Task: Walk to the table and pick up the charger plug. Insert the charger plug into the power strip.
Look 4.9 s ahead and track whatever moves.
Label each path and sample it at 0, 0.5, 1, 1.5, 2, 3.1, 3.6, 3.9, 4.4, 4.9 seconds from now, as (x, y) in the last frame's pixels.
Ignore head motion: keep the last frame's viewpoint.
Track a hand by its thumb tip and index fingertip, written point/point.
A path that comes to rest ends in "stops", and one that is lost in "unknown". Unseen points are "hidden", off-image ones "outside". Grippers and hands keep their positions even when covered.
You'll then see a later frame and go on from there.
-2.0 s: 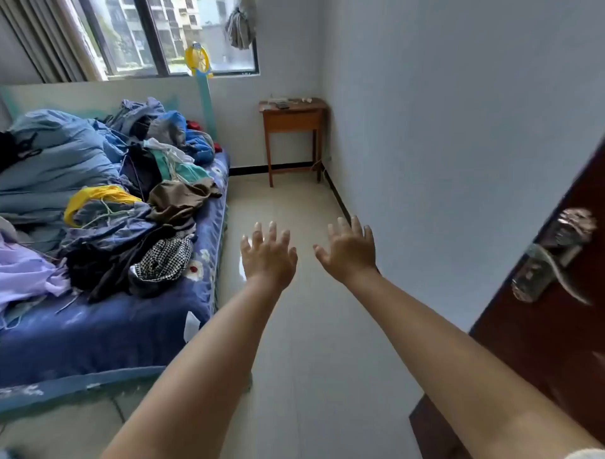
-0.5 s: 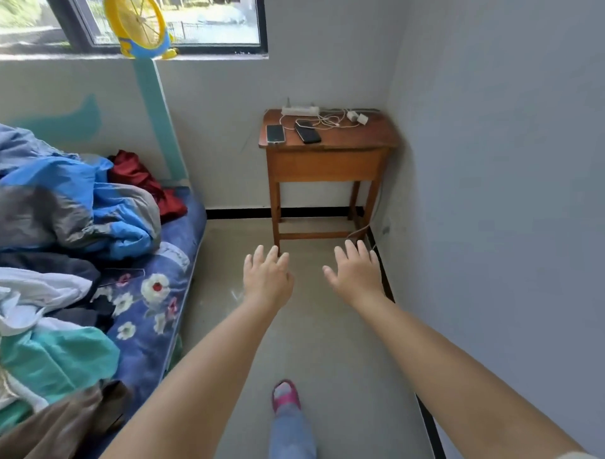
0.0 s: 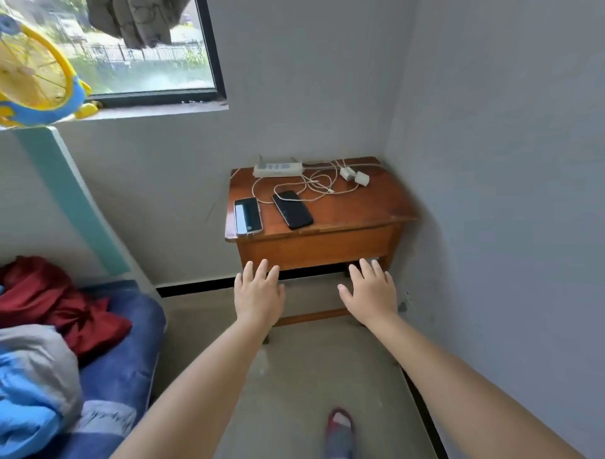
white charger plug: (362, 178) (362, 178) (362, 178) (354, 175) (313, 167) (325, 182) (317, 149) (293, 150) (283, 152) (284, 155)
white charging cable: (312, 188) (312, 188) (312, 188) (312, 188) (313, 191) (316, 204) (318, 184) (318, 178) (317, 185) (321, 187)
left hand: (280, 281)/(275, 263) (268, 206)/(264, 198) (281, 188)/(281, 184) (285, 193)/(284, 189) (285, 181)/(279, 169) (277, 180)/(279, 178) (276, 168)/(277, 164) (259, 155)/(261, 159) (256, 167)/(256, 171) (254, 177)/(254, 177)
right hand: (341, 284)/(352, 265) (307, 199)/(313, 191) (336, 177)/(343, 170) (351, 179)/(350, 173) (315, 176)/(308, 169) (319, 182)/(319, 176) (314, 155)/(314, 146) (289, 150)/(288, 140) (279, 150)/(284, 150) (287, 158)/(282, 156)

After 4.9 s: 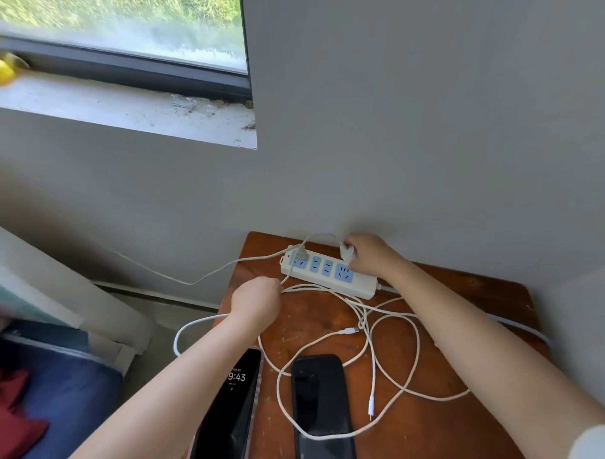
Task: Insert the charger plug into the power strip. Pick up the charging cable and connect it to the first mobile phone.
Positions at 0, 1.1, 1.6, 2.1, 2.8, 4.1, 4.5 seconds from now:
white charger plug: (348, 253) (321, 256) stops
white charging cable: (402, 390) (403, 380) (403, 376) (399, 383) (394, 397) (422, 426) (387, 454)
left hand: (273, 296)/(274, 289) (285, 271)/(290, 252) (285, 274)/(292, 253) (286, 279)/(291, 255) (291, 291)/(287, 259) (320, 371)/(321, 341) (309, 364)/(306, 334)
right hand: (352, 264)/(343, 252) (322, 260)/(319, 240) (309, 264)/(309, 245) (312, 267)/(312, 243) (357, 273)/(356, 253) (445, 426)/(435, 419) (382, 433)/(381, 400)

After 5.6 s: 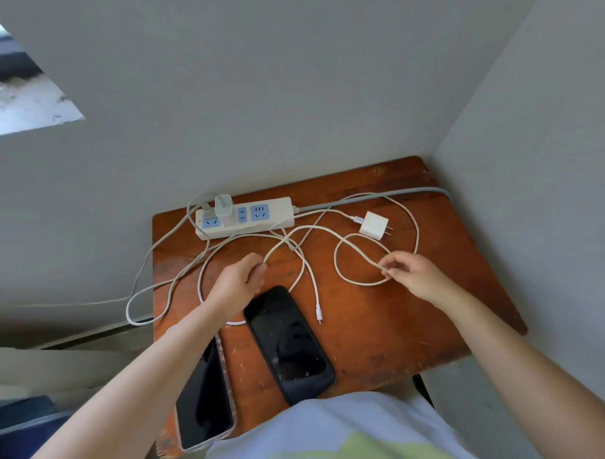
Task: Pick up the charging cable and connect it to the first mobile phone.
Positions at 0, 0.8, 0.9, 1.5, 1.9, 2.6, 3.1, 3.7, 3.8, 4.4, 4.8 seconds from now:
white charging cable: (354, 246) (391, 262) (392, 265) (379, 300) (379, 328) (373, 342) (373, 337) (371, 339) (371, 341) (382, 332) (386, 332)
smartphone in clear case: (202, 388) (202, 388) (202, 388) (196, 381) (204, 382) (191, 384) (191, 386) (186, 397) (187, 399) (195, 403) (196, 402)
left hand: (264, 267)/(268, 272) (230, 343)/(229, 329) (216, 349)/(197, 324) (186, 399)/(232, 363) (210, 413)/(240, 347) (193, 418)/(203, 350) (185, 430)/(194, 360) (180, 445)/(190, 371) (182, 445)/(192, 372) (211, 434)/(222, 358) (217, 431)/(234, 360)
right hand: (387, 270)/(373, 267) (254, 333)/(249, 335) (249, 330)/(244, 338) (251, 360)/(242, 348) (267, 412)/(265, 400) (263, 419)/(263, 414) (264, 416)/(258, 414) (262, 428)/(259, 427) (262, 429)/(257, 431) (279, 429)/(270, 428) (276, 435)/(271, 439)

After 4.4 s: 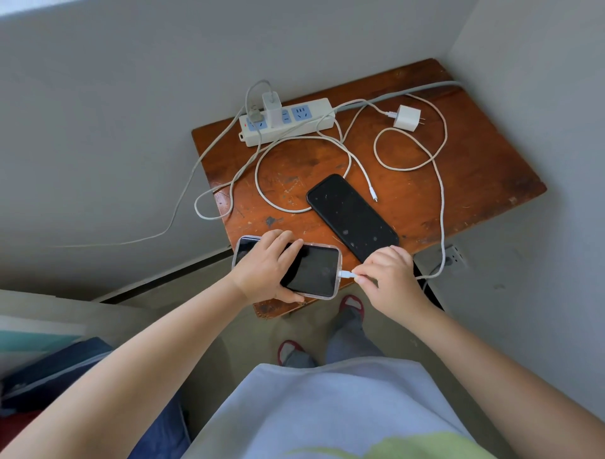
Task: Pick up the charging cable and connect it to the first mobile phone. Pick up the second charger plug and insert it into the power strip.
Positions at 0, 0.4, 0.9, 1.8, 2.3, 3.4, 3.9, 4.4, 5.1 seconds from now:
white charger plug: (407, 117) (407, 117) (407, 117) (407, 117) (407, 117) (407, 117) (407, 117) (407, 117) (393, 95)
white charging cable: (441, 187) (443, 188) (443, 193) (424, 187) (418, 186) stops
white charging cable: (312, 137) (312, 137) (312, 137) (312, 137) (312, 137) (312, 137) (312, 137) (312, 137) (328, 117)
smartphone in clear case: (287, 268) (286, 269) (286, 271) (276, 251) stops
left hand: (303, 295)/(299, 235) (307, 293)/(308, 238) (307, 296)/(312, 244) (266, 287)/(240, 254) (265, 288)/(242, 257) (264, 287)/(244, 255) (294, 245)/(277, 213) (346, 190)/(320, 170) (342, 185)/(316, 163)
right hand: (363, 280)/(358, 276) (362, 284)/(357, 289) (360, 288)/(354, 287) (302, 297)/(305, 301) (309, 294)/(312, 272) (306, 299)/(310, 276) (349, 255)/(348, 235) (408, 141)/(407, 130) (396, 107)/(388, 92)

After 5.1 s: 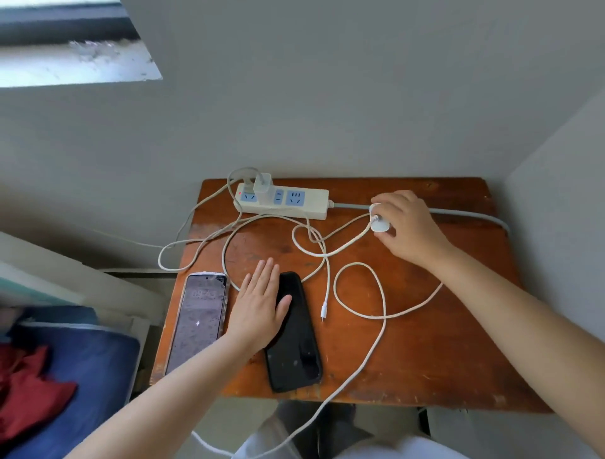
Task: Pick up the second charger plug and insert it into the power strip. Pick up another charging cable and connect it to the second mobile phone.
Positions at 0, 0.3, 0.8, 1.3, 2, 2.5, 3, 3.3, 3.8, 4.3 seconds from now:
white charger plug: (379, 219) (328, 202) (312, 201) (302, 179) (288, 185) (290, 185) stops
white charging cable: (293, 221) (295, 222) (297, 230) (296, 227) (292, 226) (292, 225) (295, 226) (292, 225) (305, 235) (319, 267)
left hand: (289, 290)/(276, 256) (283, 246)/(270, 209) (247, 212)/(250, 203) (272, 236)/(256, 217) (275, 252)/(256, 231) (275, 252)/(257, 230) (284, 264)/(266, 241) (290, 282)/(267, 257) (294, 302)/(269, 276) (268, 338)/(313, 302)
right hand: (380, 231)/(375, 214) (326, 215)/(325, 191) (301, 221)/(308, 202) (299, 175)/(304, 171) (286, 185)/(292, 180) (289, 187)/(295, 180) (289, 187)/(294, 177) (325, 238)/(319, 225) (334, 294)/(329, 294) (380, 261)/(368, 266)

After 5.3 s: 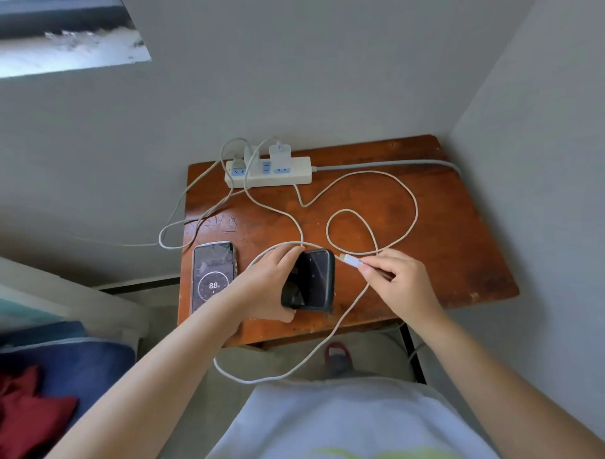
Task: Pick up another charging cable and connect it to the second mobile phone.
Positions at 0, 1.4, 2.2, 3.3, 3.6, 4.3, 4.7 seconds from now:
white charging cable: (301, 241) (317, 224) (314, 227) (313, 241) (387, 257) (350, 235) (349, 252)
black smartphone: (297, 280) (298, 269) (293, 268) (304, 279) (313, 264) (268, 257) (288, 267)
left hand: (297, 311)/(306, 243) (299, 308)/(289, 251) (292, 306)/(281, 248) (301, 306)/(299, 247) (318, 293)/(318, 231) (252, 273)/(287, 233) (278, 263)/(318, 267)
right hand: (359, 266)/(357, 257) (361, 261)/(361, 259) (353, 259)/(354, 256) (360, 282)/(362, 283) (374, 274)/(370, 263) (395, 256)/(391, 254) (365, 308)/(362, 300)

